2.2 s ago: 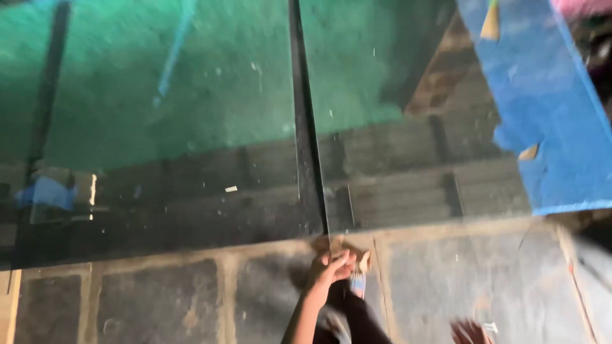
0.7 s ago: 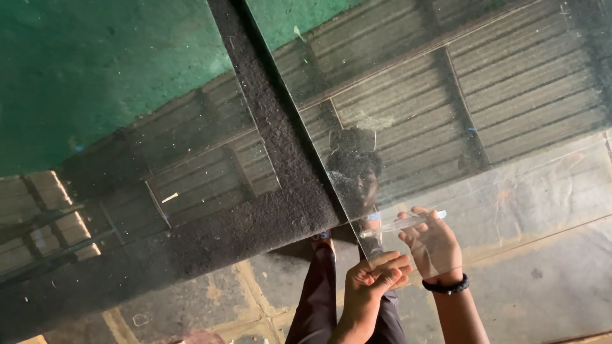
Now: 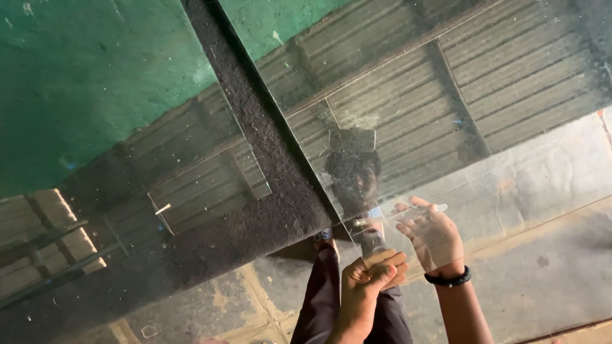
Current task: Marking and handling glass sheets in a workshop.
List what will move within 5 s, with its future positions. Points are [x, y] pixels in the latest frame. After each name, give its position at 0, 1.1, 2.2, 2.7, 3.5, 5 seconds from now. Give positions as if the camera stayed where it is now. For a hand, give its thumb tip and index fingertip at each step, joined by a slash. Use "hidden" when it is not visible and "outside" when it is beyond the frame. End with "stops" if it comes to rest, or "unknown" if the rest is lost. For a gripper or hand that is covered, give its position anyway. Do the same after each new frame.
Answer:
large clear glass sheet: [421, 96] [422, 99] [418, 109] [416, 110] [401, 101] [376, 91]
clear-handled glass cutter: [402, 216] [403, 221] [395, 222] [398, 224] [430, 220] [452, 225]
left hand: [391, 267]/[393, 251] [393, 269]/[395, 252] [393, 272]/[394, 256] [393, 272]/[394, 256] [387, 277]/[387, 259] [383, 280]/[385, 262]
right hand: [436, 206]/[414, 201] [443, 213]/[417, 205] [433, 214]/[411, 207] [434, 216]/[411, 210] [467, 218]/[444, 207] [491, 231]/[467, 215]

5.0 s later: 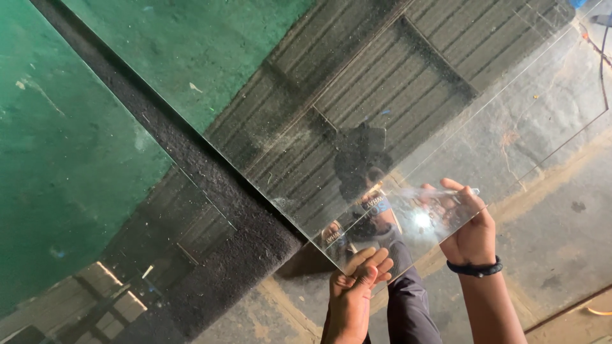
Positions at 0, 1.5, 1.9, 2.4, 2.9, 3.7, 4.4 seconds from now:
large clear glass sheet: [316, 86] [324, 97] stops
clear-handled glass cutter: [430, 194] [407, 214] [402, 218] [398, 220] [396, 222] [388, 224] [385, 226]
left hand: [371, 268]/[372, 248] [382, 268]/[384, 248] [386, 266]/[387, 245] [387, 266]/[388, 247] [388, 264]/[388, 245] [388, 261]/[387, 242] [387, 258]/[388, 239]
right hand: [469, 190]/[443, 181] [450, 203]/[424, 197] [440, 206]/[414, 200] [437, 209]/[410, 205] [432, 208]/[407, 206] [426, 211]/[400, 205] [420, 209]/[391, 208]

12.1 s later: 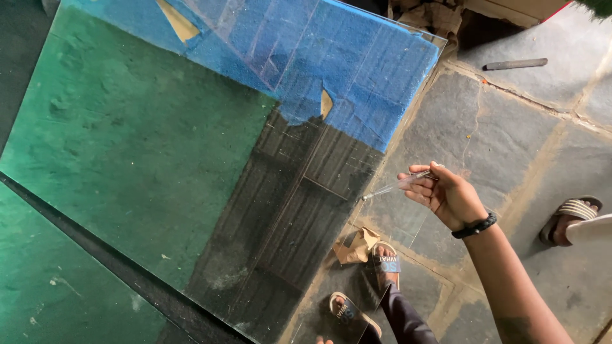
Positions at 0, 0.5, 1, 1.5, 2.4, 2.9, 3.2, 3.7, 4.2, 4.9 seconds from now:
large clear glass sheet: hidden hidden [221, 142] [228, 134] [236, 130] [235, 129] [235, 130] [231, 126] [244, 129] [213, 93]
clear-handled glass cutter: [400, 184] [399, 186] [400, 194] [397, 200] [393, 205] [393, 205] [395, 202] [477, 219] [287, 212] [265, 181]
right hand: [435, 162]/[413, 170] [433, 169]/[410, 173] [435, 179]/[412, 182] [432, 187]/[408, 189] [428, 196]/[405, 196] [428, 199]/[406, 196] [431, 201]/[410, 198] [506, 216]/[489, 213] [259, 204]/[285, 194] [409, 192]/[389, 204]

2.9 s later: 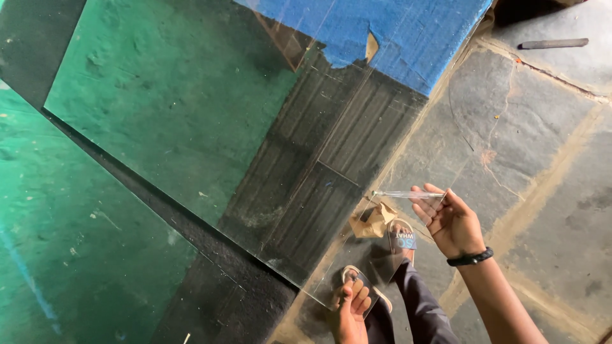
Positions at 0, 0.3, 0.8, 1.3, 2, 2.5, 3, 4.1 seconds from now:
large clear glass sheet: [258, 107] [258, 108] [255, 103] [267, 108] [240, 69] stops
clear-handled glass cutter: [411, 195] [414, 193] [500, 216] [304, 192] [284, 159] stops
left hand: [347, 287]/[350, 282] [350, 284]/[355, 276] [350, 279]/[352, 274] [356, 275]/[359, 270] [355, 256]/[353, 249] [352, 164]/[338, 145] [347, 161]/[337, 142] [361, 173]/[352, 155]
right hand: [450, 190]/[426, 186] [452, 193]/[431, 188] [532, 214]/[513, 210] [277, 179]/[304, 173] [430, 181]/[408, 193] [451, 165]/[425, 183] [447, 168]/[414, 188] [521, 246]/[513, 271]

